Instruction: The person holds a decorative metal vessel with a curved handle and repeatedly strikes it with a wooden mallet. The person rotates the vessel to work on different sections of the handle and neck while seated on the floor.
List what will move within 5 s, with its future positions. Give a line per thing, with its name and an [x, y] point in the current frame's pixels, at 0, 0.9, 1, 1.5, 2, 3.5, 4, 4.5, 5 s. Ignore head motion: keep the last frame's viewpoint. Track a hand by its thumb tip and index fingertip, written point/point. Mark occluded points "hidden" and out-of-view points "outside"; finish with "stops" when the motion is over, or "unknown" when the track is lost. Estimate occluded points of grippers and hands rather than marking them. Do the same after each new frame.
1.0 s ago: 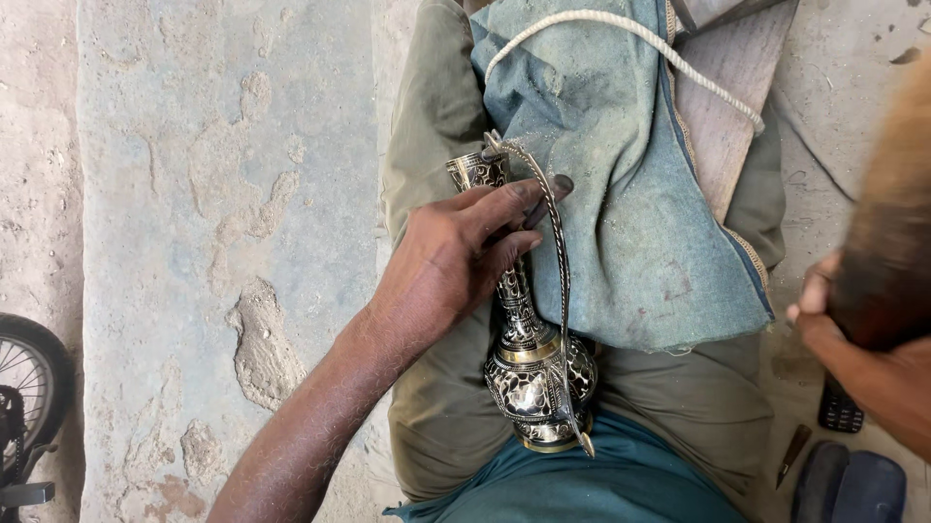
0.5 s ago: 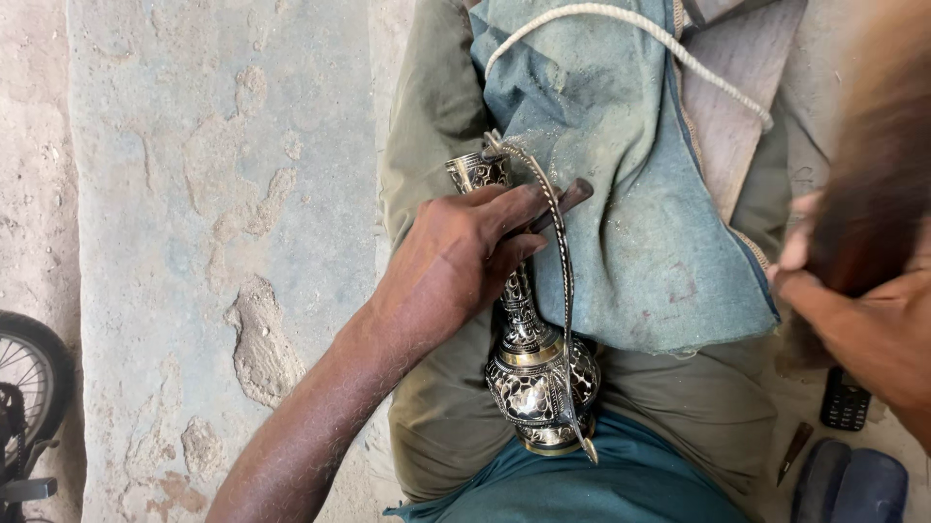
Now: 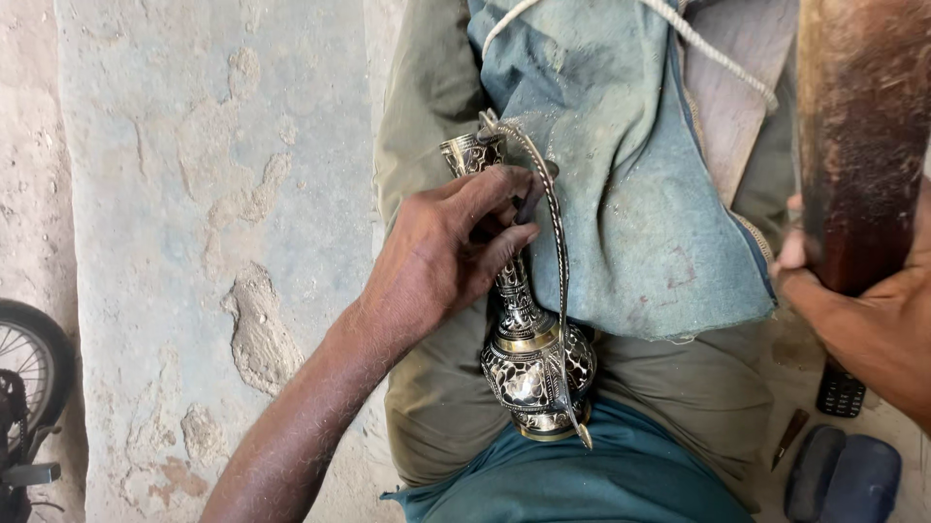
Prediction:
engraved metal vessel with curved handle: [519, 315] [524, 310] [522, 309] [535, 305] [549, 291] stops
wooden mallet: [861, 138] [898, 181] [877, 155] [703, 166] [680, 170] [658, 175] [641, 196] [657, 172] [648, 201]
small metal chisel: [534, 195] [534, 159] [534, 156] [541, 176] [530, 165] [542, 165] stops
left hand: [532, 237]/[530, 182] [521, 196]/[534, 145] [522, 202]/[535, 146] [521, 203]/[536, 165] [532, 203]/[531, 155] [537, 203]/[537, 155] [537, 203]/[540, 150] stops
right hand: [790, 250]/[845, 174] [794, 253]/[835, 188] [777, 267]/[806, 217] [760, 258]/[760, 195] [726, 246]/[752, 173] [715, 253]/[713, 207] [717, 265]/[707, 217] [719, 245]/[715, 194] [720, 273]/[707, 217]

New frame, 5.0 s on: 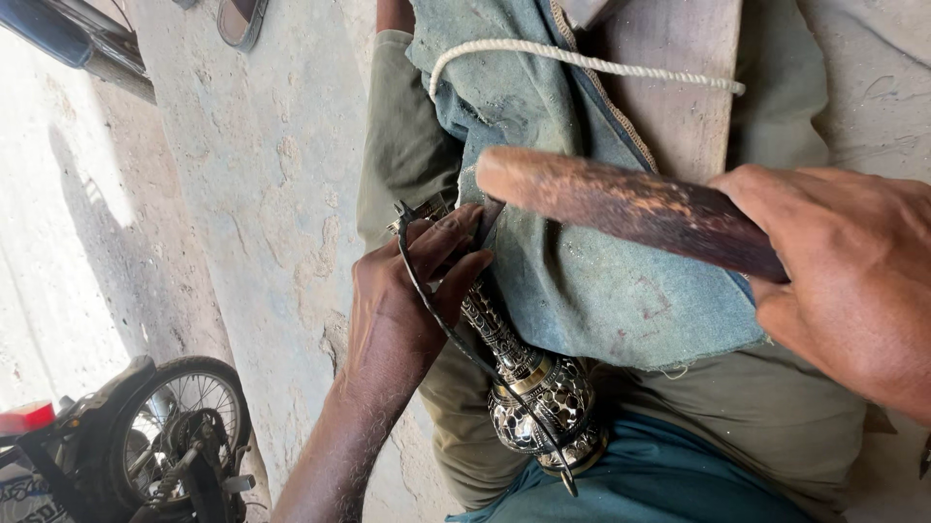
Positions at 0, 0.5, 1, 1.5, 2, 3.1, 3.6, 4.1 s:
wooden mallet: [640, 208] [799, 110] [768, 111] [751, 132] [629, 199] [704, 138] [880, 362] [710, 258]
small metal chisel: [486, 222] [492, 215] [492, 217] [486, 212] [482, 218] [463, 232] [476, 267] [479, 277]
left hand: [486, 257]/[480, 205] [485, 257]/[479, 205] [485, 255]/[480, 204] [485, 247]/[477, 194] [482, 244]/[476, 194] [480, 262]/[458, 227] [490, 302]/[482, 256] [486, 314]/[477, 258]
right hand: [749, 279]/[716, 214] [745, 225]/[777, 153] [727, 240]/[739, 191] [761, 237]/[767, 160] [731, 243]/[719, 195] [731, 225]/[741, 131] [802, 251]/[803, 211] [805, 338]/[752, 231]

